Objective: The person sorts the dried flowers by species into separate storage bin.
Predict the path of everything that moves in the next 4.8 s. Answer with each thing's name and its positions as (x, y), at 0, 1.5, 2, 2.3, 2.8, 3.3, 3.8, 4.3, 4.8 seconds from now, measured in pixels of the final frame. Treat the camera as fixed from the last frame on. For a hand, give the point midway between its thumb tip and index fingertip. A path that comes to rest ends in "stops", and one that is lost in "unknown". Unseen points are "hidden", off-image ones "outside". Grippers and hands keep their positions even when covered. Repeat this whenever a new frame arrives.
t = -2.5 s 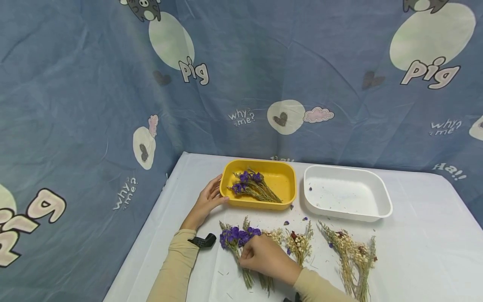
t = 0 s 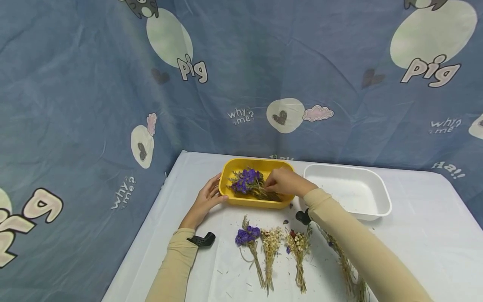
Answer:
right hand: (257, 190) (261, 196) (256, 218) (252, 230) (246, 250) (246, 258) (250, 260) (248, 255) (245, 249)

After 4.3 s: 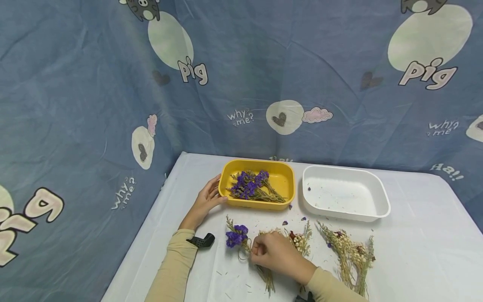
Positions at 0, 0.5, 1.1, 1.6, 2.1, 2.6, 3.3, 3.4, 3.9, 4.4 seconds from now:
purple dried flower bunch: (244, 244) (243, 240) (256, 217) (269, 196) (267, 184) (265, 182) (261, 188) stops
right hand: (247, 256) (244, 250) (259, 228) (268, 207) (268, 192) (266, 188) (262, 195) (262, 195) (261, 194) (280, 177)

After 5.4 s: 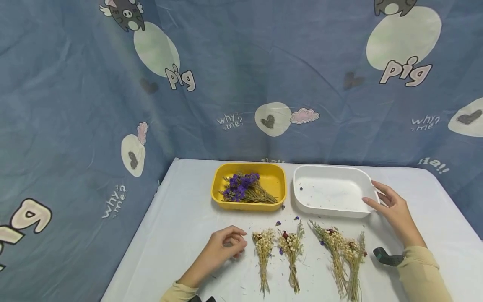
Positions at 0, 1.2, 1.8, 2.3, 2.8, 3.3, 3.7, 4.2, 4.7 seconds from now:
cream dried flower bunch: (263, 253) (266, 254) (262, 247) (262, 243) (266, 231) (268, 210) (279, 196) (295, 182) (312, 175)
left hand: (239, 236) (259, 265) (253, 255) (252, 249) (256, 239) (258, 218) (267, 202) (282, 188) (299, 180)

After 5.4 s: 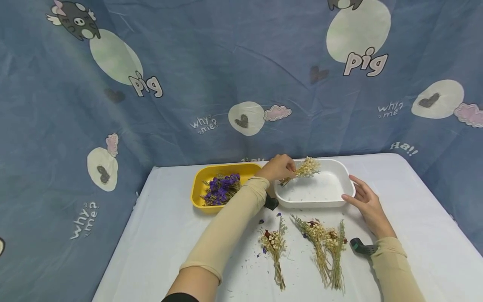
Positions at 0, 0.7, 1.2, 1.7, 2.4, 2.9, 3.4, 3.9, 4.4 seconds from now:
left hand: (289, 175) (289, 181) (290, 176) (282, 174) (267, 192) (262, 217) (265, 251) (269, 259) (263, 251)

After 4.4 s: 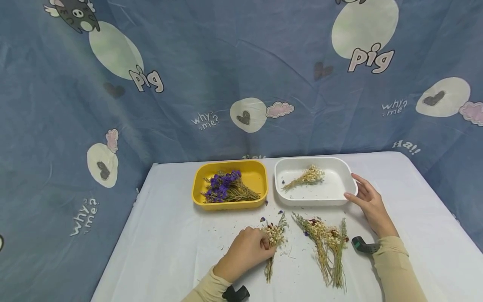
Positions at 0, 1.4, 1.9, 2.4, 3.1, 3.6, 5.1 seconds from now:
cream and red dried flower bunch: (274, 243) (273, 240) (271, 236) (269, 227) (281, 205) (294, 187) (310, 186)
left hand: (264, 249) (258, 243) (257, 239) (255, 232) (267, 209) (279, 191) (298, 187)

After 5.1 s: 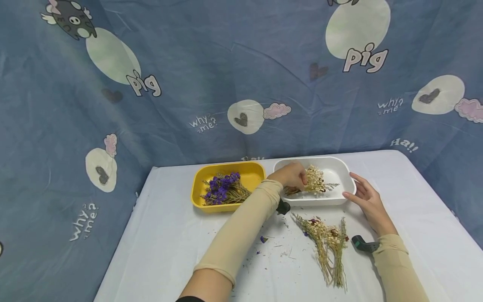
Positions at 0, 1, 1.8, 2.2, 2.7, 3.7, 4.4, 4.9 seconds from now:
cream and red dried flower bunch with green sprigs: (318, 236) (318, 236) (318, 236) (318, 236) (318, 235) (315, 236) (303, 235) (305, 234)
left hand: (297, 187) (296, 182) (300, 192) (302, 210) (309, 240) (305, 247) (292, 240) (295, 239)

